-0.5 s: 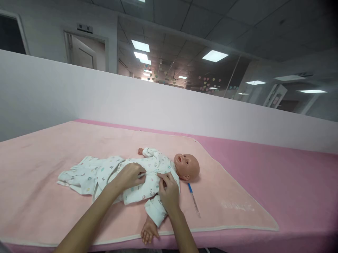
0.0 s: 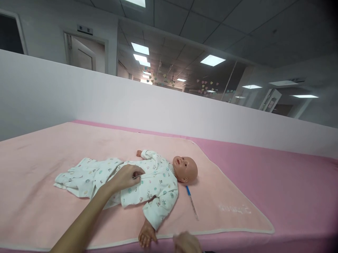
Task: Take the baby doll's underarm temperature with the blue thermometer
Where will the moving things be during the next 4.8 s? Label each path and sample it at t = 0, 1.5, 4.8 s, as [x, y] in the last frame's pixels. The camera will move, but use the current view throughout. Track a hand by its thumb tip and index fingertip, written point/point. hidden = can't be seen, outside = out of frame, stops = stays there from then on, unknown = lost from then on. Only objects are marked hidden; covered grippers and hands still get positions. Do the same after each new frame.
left hand: [137, 177]/[142, 179] [138, 176]/[142, 180] [168, 189]/[178, 170]
right hand: [184, 175]/[175, 176] [171, 160]/[173, 166] unknown

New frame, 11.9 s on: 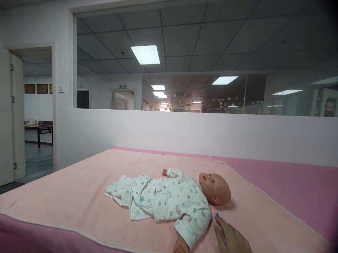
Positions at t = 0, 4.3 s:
right hand: [216, 222]/[214, 214] [230, 236]/[228, 225]

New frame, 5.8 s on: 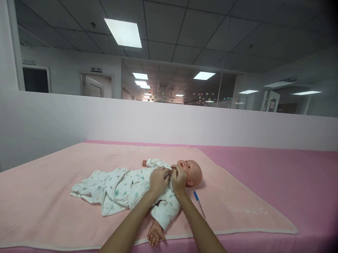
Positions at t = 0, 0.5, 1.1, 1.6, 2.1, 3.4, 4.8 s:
left hand: [168, 175]/[173, 173] [169, 175]/[172, 172] [169, 176]/[172, 171] [170, 174]/[171, 172] [162, 175]/[162, 176] [160, 178]/[159, 179] [158, 176]/[157, 178]

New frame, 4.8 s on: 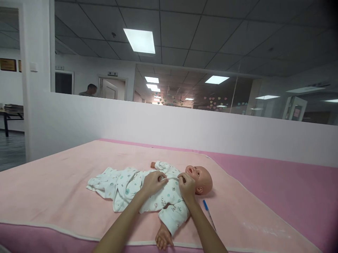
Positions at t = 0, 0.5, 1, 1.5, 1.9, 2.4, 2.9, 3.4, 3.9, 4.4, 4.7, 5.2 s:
left hand: [166, 179]/[165, 182] [166, 184]/[158, 184] [157, 190]/[160, 181] [158, 188]/[157, 186] [158, 188]/[158, 186] [158, 184]/[157, 185] [156, 183]/[156, 185] [158, 184]/[158, 184] [159, 184]/[159, 183] [161, 184]/[158, 185] [160, 184]/[153, 186] [160, 182]/[154, 184]

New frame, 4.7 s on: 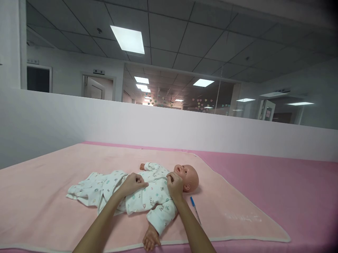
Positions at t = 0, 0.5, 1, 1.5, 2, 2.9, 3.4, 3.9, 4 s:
left hand: [148, 184]/[141, 188] [148, 183]/[143, 186] [148, 183]/[144, 185] [148, 185]/[141, 186] [146, 188]/[141, 192] [145, 187]/[146, 188] [143, 186]/[143, 189] [145, 180]/[137, 189] [145, 176]/[138, 186]

